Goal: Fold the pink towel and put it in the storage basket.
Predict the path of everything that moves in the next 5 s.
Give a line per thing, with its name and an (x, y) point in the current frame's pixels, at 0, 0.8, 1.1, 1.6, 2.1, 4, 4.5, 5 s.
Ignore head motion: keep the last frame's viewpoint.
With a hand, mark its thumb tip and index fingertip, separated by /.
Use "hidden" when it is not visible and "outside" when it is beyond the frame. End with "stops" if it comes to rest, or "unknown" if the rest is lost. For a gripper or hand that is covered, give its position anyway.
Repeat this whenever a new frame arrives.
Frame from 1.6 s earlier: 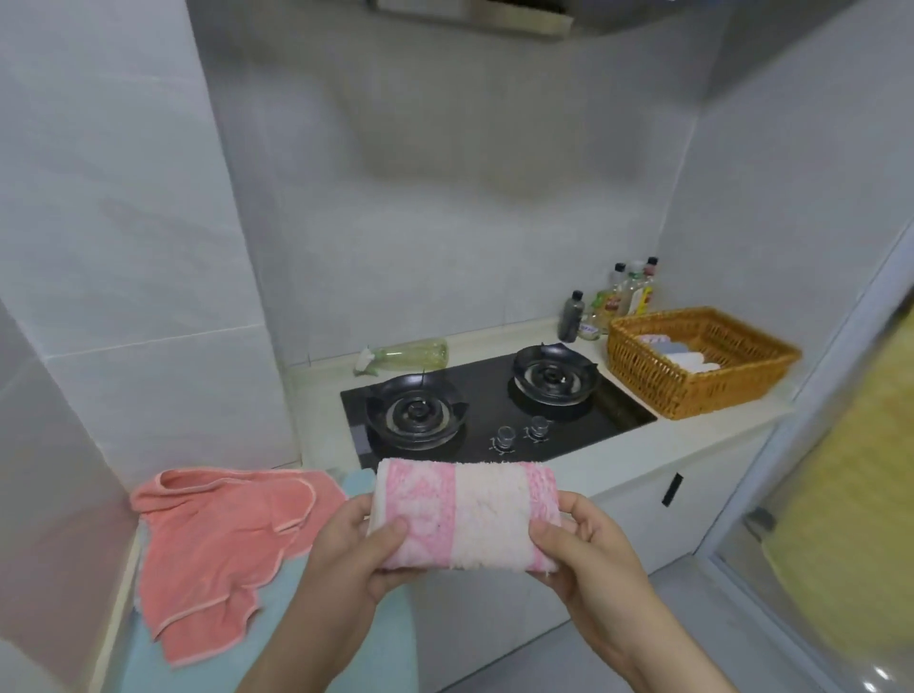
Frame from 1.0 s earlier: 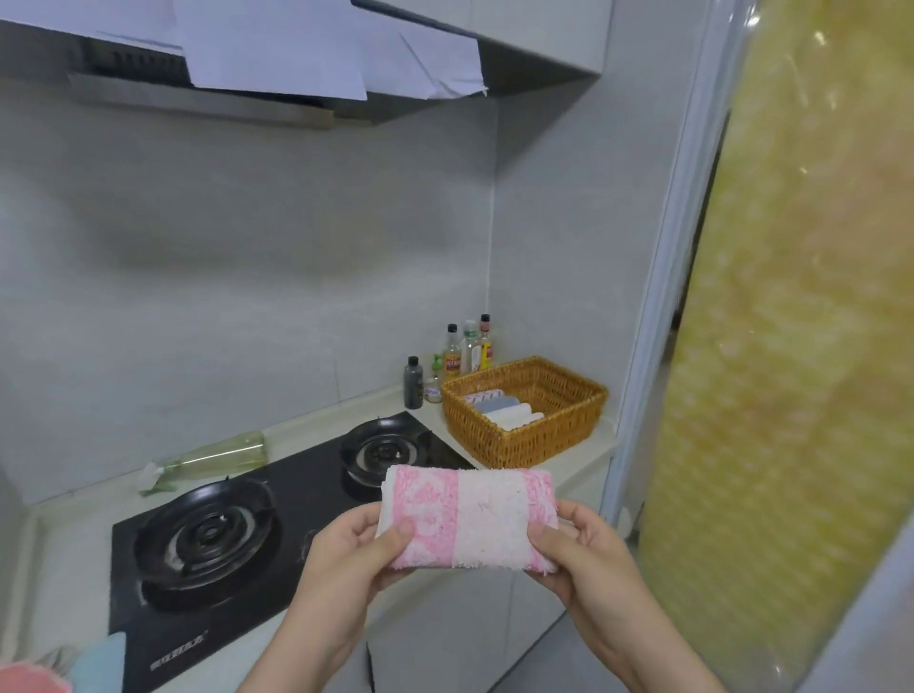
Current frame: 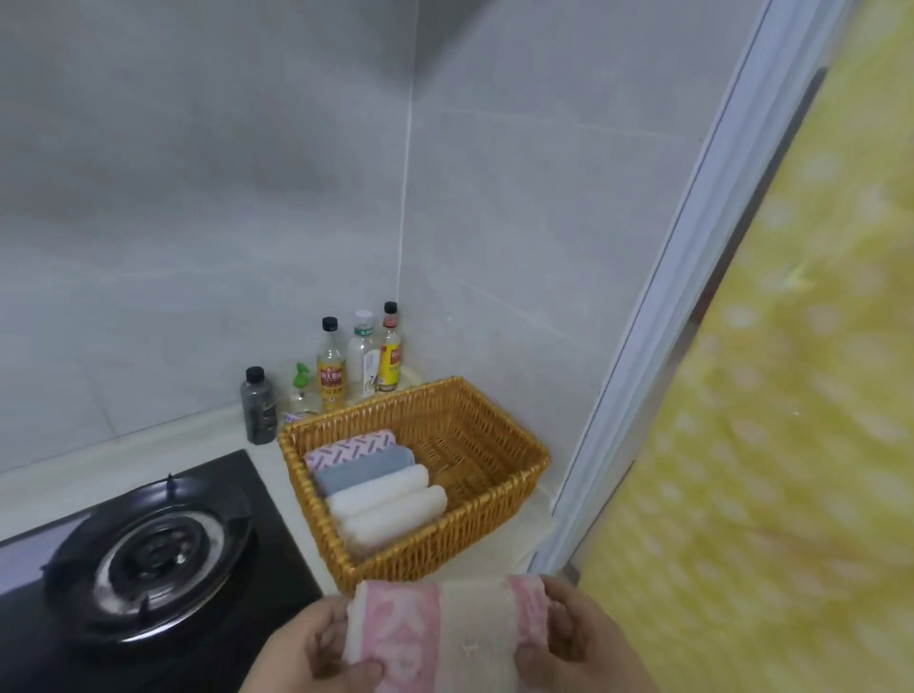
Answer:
light pink and white striped towel: (448, 637) (453, 426) (447, 425) (451, 419) (441, 426) (427, 430) stops
left hand: outside/(382, 638) (426, 444)/(423, 431) (421, 438)/(417, 411) (422, 432)/(422, 416) (419, 434)/(417, 423) (422, 429)/(413, 440) unknown
right hand: (512, 659)/(507, 589) (491, 420)/(482, 392) (481, 417)/(474, 396) (478, 403)/(470, 396) (462, 419)/(454, 401) (452, 442)/(440, 430) stops

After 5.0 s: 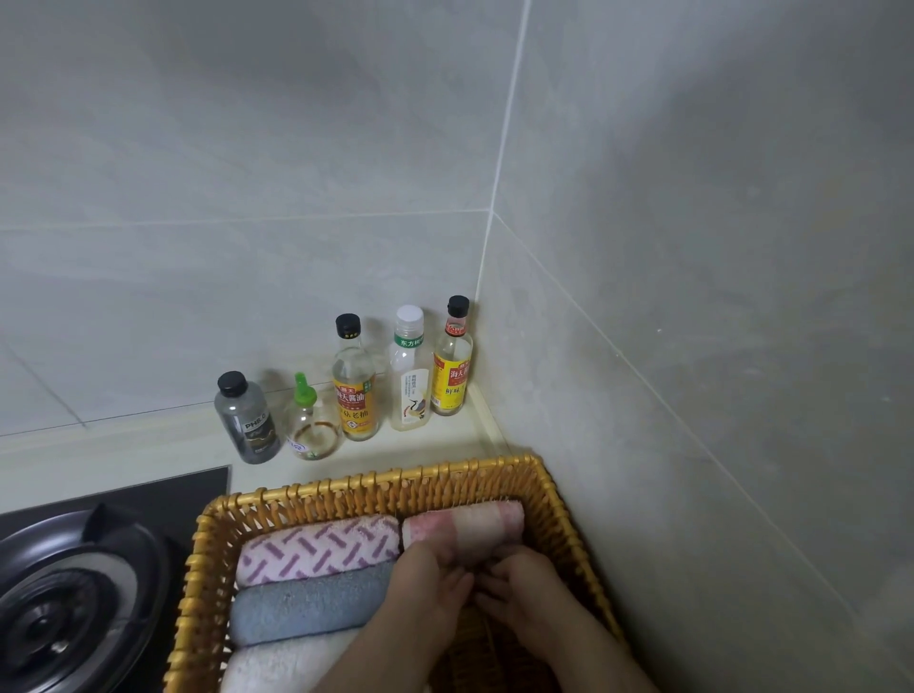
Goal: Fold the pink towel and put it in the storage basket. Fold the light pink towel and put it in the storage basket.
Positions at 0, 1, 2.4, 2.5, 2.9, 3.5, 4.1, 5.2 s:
left hand: (458, 558)/(462, 548) (316, 608)/(338, 590) unknown
right hand: (496, 581)/(476, 548) (485, 597)/(472, 555) unknown

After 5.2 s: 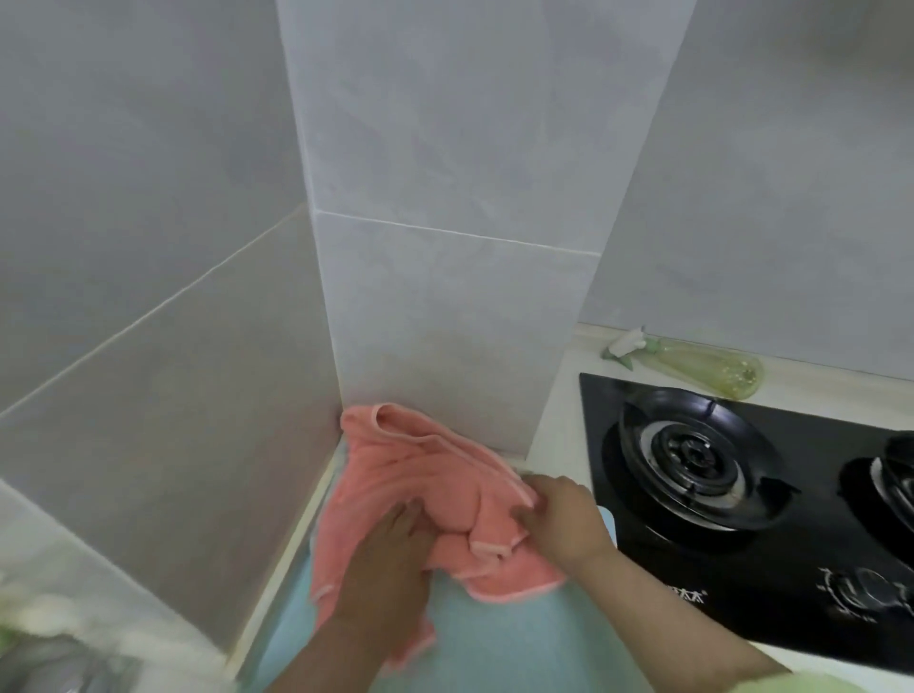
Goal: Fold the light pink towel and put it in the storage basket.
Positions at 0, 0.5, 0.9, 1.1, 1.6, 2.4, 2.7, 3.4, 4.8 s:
coral pink textured towel: (428, 507) (434, 503) (459, 522) (443, 636) outside outside outside outside outside
left hand: (436, 558)/(448, 533) (388, 471)/(440, 483) (373, 419)/(396, 470) (367, 528)/(401, 578) outside outside outside outside unknown
right hand: (516, 502)/(515, 482) (548, 460)/(574, 500) (579, 472)/(567, 495) (573, 538)/(558, 535) outside outside outside outside outside

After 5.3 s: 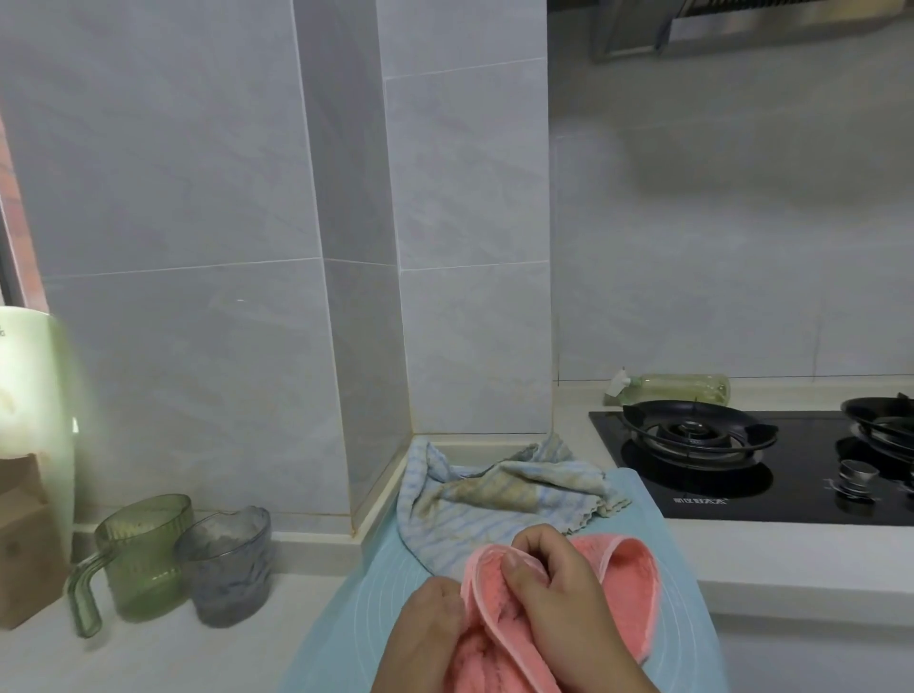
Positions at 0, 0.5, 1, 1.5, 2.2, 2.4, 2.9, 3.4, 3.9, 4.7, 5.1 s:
coral pink textured towel: (517, 629) (489, 589) (458, 531) (494, 539) (559, 523) (547, 542) (518, 456) outside outside outside outside
right hand: (501, 560)/(510, 573) (496, 559)/(487, 525) (677, 558)/(595, 531) (815, 397)/(827, 376) outside/(900, 188) (891, 235)/(876, 239) (859, 281)/(870, 255) outside outside (747, 674)/(745, 674) (723, 665)/(732, 688)

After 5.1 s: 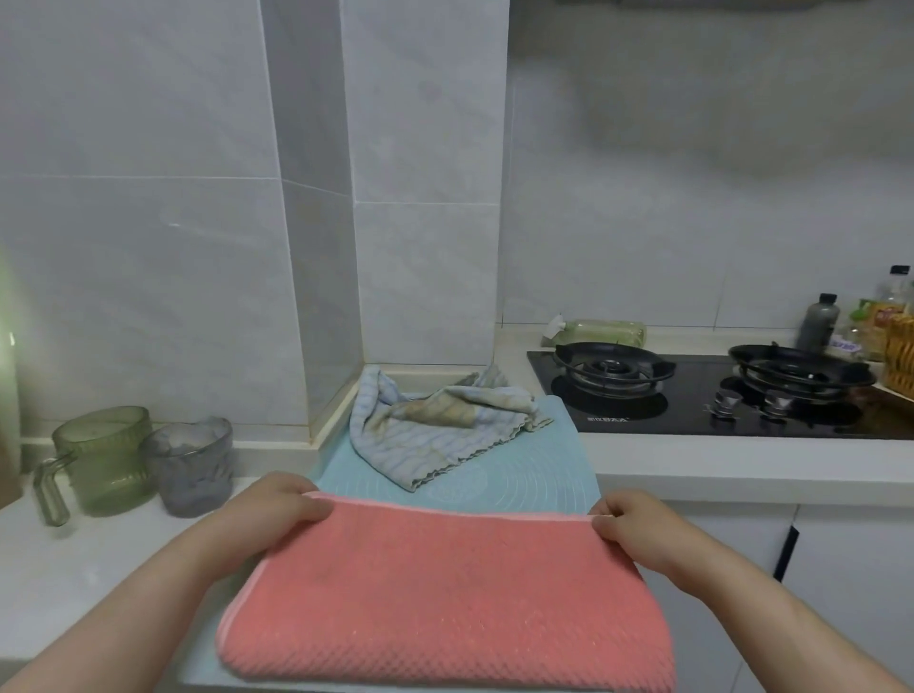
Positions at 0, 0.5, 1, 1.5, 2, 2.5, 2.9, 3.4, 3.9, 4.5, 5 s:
coral pink textured towel: (448, 597) (450, 593) (452, 594) (451, 596) (435, 577) (434, 574) (439, 572) (439, 575) (438, 584) (438, 592) (442, 591)
left hand: (327, 512)/(320, 525) (343, 516)/(333, 518) (343, 518)/(334, 514) (339, 511)/(340, 512) (308, 498)/(303, 499) (302, 499)/(307, 511) (409, 589)/(400, 516) (305, 611)/(285, 580) (247, 650)/(246, 661) (215, 653)/(190, 665) (271, 564)/(258, 574)
right hand: (604, 521)/(607, 533) (586, 507)/(581, 519) (575, 491)/(584, 517) (577, 512)/(578, 521) (561, 491)/(564, 508) (557, 481)/(552, 497) (501, 571)/(482, 519) (584, 575)/(589, 553) (623, 613)/(622, 613) (633, 631)/(636, 633) (595, 538)/(591, 562)

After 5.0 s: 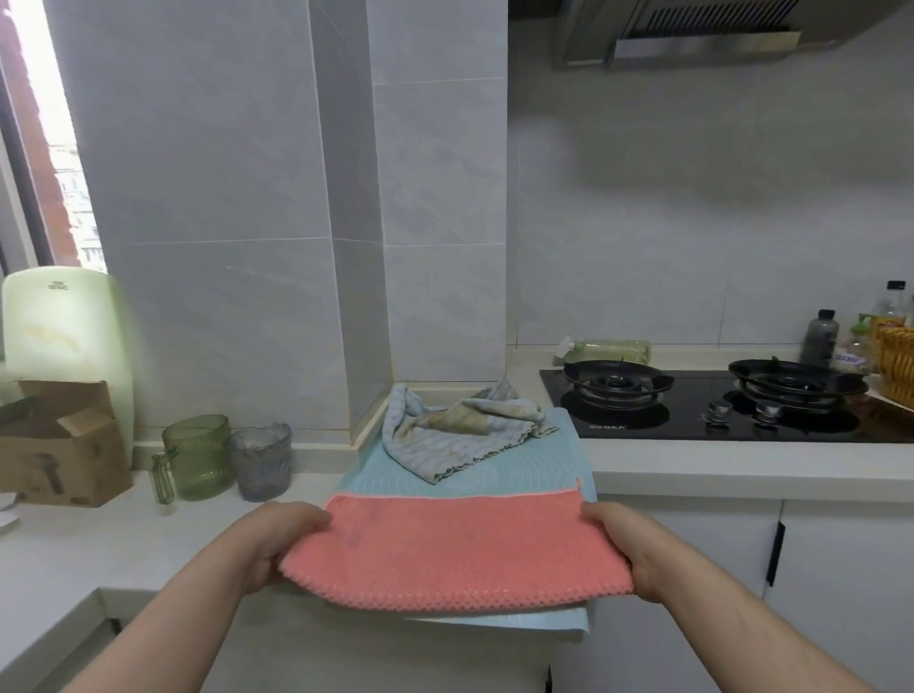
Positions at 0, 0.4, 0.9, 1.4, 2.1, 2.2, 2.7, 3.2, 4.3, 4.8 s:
coral pink textured towel: (457, 552) (460, 544) (486, 538) (511, 539) (469, 529) (461, 530) (443, 531) (440, 521) (429, 532) (433, 540)
left hand: (328, 527)/(318, 536) (326, 511)/(328, 514) (425, 486)/(418, 447) (508, 523)/(503, 486) (372, 451)/(410, 462) (365, 454)/(407, 471) (393, 475)/(409, 498) (402, 496)/(403, 488) (385, 485)/(384, 494) (413, 510)/(417, 478)
right hand: (579, 513)/(577, 533) (582, 508)/(577, 512) (599, 498)/(592, 523) (639, 508)/(630, 520) (509, 397)/(507, 409) (458, 409)/(459, 419) (470, 455)/(460, 454) (486, 564)/(480, 518) (454, 507)/(466, 468) (456, 512)/(465, 482)

